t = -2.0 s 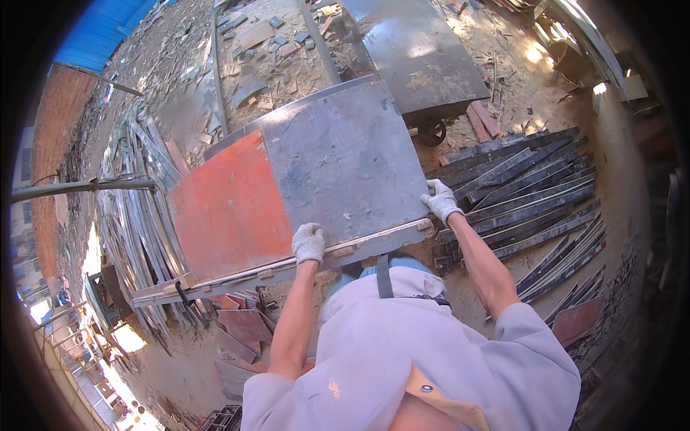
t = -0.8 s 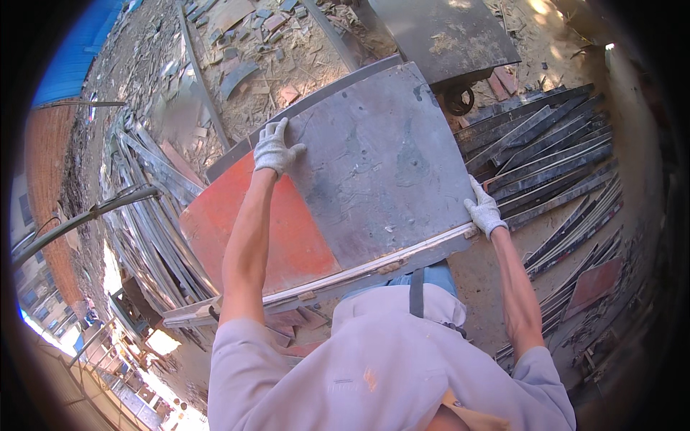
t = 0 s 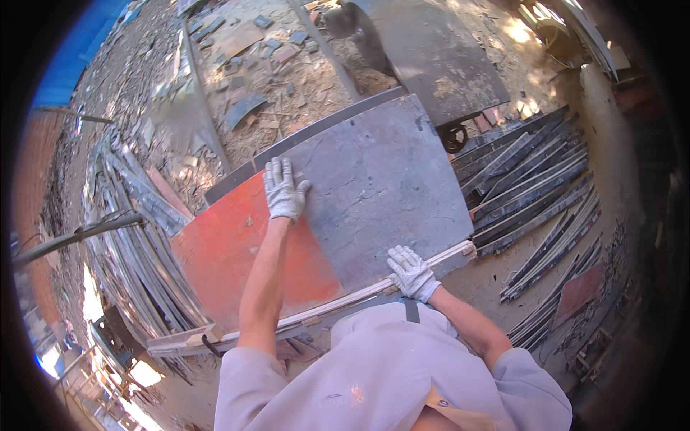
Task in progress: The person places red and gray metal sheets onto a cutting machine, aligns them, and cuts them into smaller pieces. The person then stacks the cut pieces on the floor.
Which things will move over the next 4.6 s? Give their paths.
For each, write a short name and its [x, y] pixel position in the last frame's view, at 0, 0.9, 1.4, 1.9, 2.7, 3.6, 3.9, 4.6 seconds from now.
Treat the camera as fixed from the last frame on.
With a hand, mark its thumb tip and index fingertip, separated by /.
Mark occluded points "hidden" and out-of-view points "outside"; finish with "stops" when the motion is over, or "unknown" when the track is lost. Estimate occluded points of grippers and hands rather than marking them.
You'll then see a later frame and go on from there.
gray square sheet: [377, 194] [369, 182] [371, 169] [416, 178] [369, 169] stops
red-orange sheet: [237, 253] [246, 249] [240, 243] [240, 243] [240, 243] [240, 243] [240, 243] [232, 223]
left hand: [307, 185]/[286, 161] [325, 269]/[332, 253] [338, 248]/[311, 232] [404, 248]/[400, 237] [337, 249]/[315, 232] [290, 178]/[273, 158] [281, 142]/[275, 130] [300, 188]/[291, 165]
right hand: [393, 276]/[391, 259] [386, 257]/[385, 244] [453, 199]/[463, 199] [503, 200]/[492, 189] [440, 160]/[448, 135] [459, 193]/[460, 177] [459, 199]/[459, 182] [436, 227]/[437, 197]

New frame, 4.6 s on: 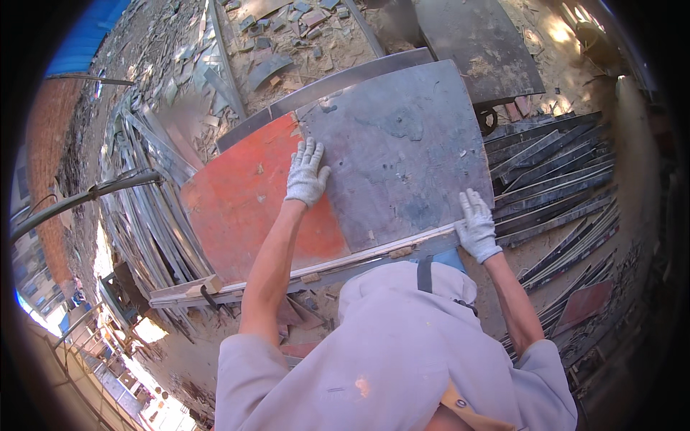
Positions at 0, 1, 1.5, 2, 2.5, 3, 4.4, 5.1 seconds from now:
gray square sheet: [399, 156] [396, 136] [397, 120] [395, 122] [396, 119] [388, 104] [403, 179] [462, 240]
red-orange sheet: [253, 205] [261, 205] [255, 193] [257, 195] [256, 181] [245, 178] [269, 230] [269, 230]
sliding saw table with fence: [345, 266] [374, 245] [368, 234] [371, 241] [375, 244] [375, 246] [388, 362] [388, 362]
narrow offcut strip: hidden hidden hidden hidden [426, 6] [426, 6] outside [414, 133]
left hand: [327, 168]/[319, 143] [367, 253]/[360, 215] [364, 233]/[355, 196] [361, 223]/[351, 186] [357, 209]/[345, 171] [365, 227]/[350, 188] [407, 191]/[377, 177] [467, 139]/[455, 111]
right hand: [461, 223]/[466, 194] [417, 225]/[404, 203] [415, 207]/[400, 184] [413, 198]/[398, 172] [406, 189]/[393, 163] [410, 203]/[396, 176] [445, 32]/[450, 17] [501, 255]/[500, 230]

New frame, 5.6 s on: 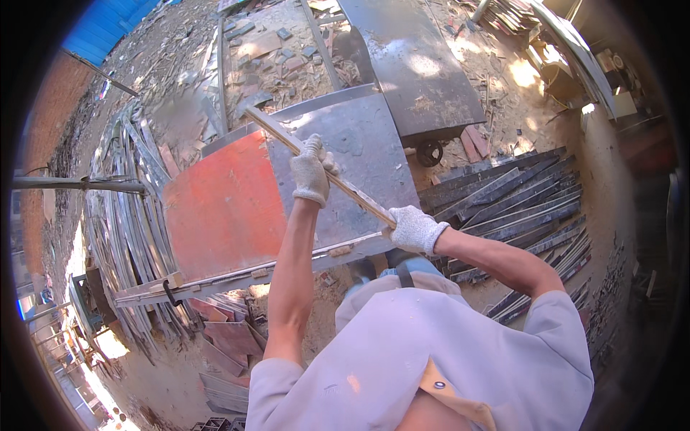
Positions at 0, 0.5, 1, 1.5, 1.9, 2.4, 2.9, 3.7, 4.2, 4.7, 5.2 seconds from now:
gray square sheet: [350, 162] [350, 162] [350, 162] [350, 162] [350, 162] [337, 170] [341, 165] [350, 152] [348, 141] [339, 127] [359, 160]
narrow offcut strip: [323, 170] [306, 183] [304, 167] [338, 146] [347, 205] hidden hidden hidden hidden hidden hidden
left hand: [317, 134]/[318, 145] [224, 151]/[239, 158] [220, 130]/[235, 146] [263, 153]/[268, 169] [308, 195]/[340, 191] [290, 238]/[287, 236] [272, 221]/[273, 225] [236, 190]/[263, 183] [227, 208]/[242, 198] [225, 217]/[244, 202] [292, 202]/[305, 194]
right hand: [386, 232]/[392, 226] [372, 235]/[383, 232] [356, 234]/[363, 235] [340, 206]/[347, 212] [353, 243]/[368, 221] [414, 156]/[433, 154] [427, 171]/[428, 181] [468, 144]/[442, 149] [346, 161]/[350, 165] [312, 153]/[325, 147] [425, 175]/[420, 174]

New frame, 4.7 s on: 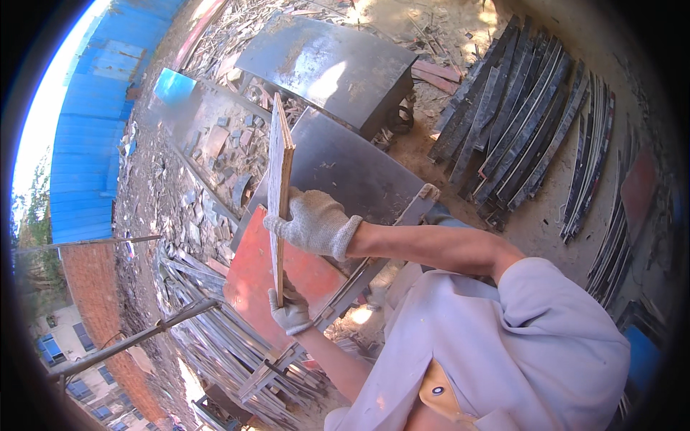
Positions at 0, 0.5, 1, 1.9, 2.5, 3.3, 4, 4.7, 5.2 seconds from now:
gray square sheet: [279, 183] [317, 189] [284, 162] [300, 149] [331, 195] [342, 165] [337, 114] [365, 48] [345, 45]
left hand: [269, 292]/[276, 272] [295, 256]/[304, 242] [273, 218]/[249, 193] [349, 242]/[355, 234] [323, 256]/[327, 248] [326, 231]/[327, 234] [334, 148]/[325, 138] [353, 91]/[358, 93] [346, 78]/[351, 81]
right hand: [268, 222]/[279, 207] [384, 156]/[380, 157] [356, 84]/[352, 91] [354, 173]/[351, 164] [384, 219]/[367, 214] [378, 185]/[377, 185] [420, 123]/[419, 113] [401, 46]/[409, 52] [382, 31]/[392, 35]

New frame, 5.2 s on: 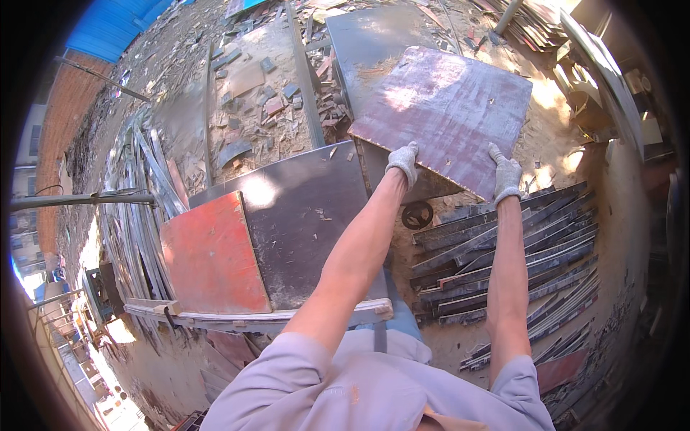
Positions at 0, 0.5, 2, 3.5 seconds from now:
gray square sheet: [447, 116] [449, 118] [237, 243] [240, 239]
red-orange sheet: [213, 256] [213, 256] [213, 256] [164, 268]
left hand: [416, 142]/[418, 147] [405, 139]/[401, 150] [232, 303]/[230, 301] [168, 278]/[172, 277]
right hand: [492, 145]/[493, 153] [483, 151]/[483, 158] [253, 312]/[248, 302] [267, 306]/[289, 293]

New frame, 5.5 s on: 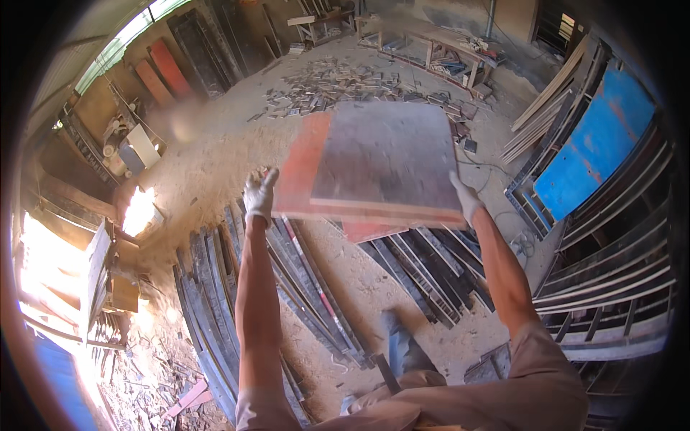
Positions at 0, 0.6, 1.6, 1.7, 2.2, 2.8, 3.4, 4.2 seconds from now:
gray square sheet: [388, 156] [363, 139] hidden hidden hidden hidden hidden hidden
red-orange sheet: [300, 172] [361, 193] hidden hidden hidden hidden hidden hidden
left hand: [278, 171]/[263, 175] [372, 421]/[375, 430] outside outside/[463, 430] outside outside outside outside
right hand: [455, 175]/[453, 195] [456, 302]/[460, 301] [364, 423]/[358, 423] outside outside outside outside outside

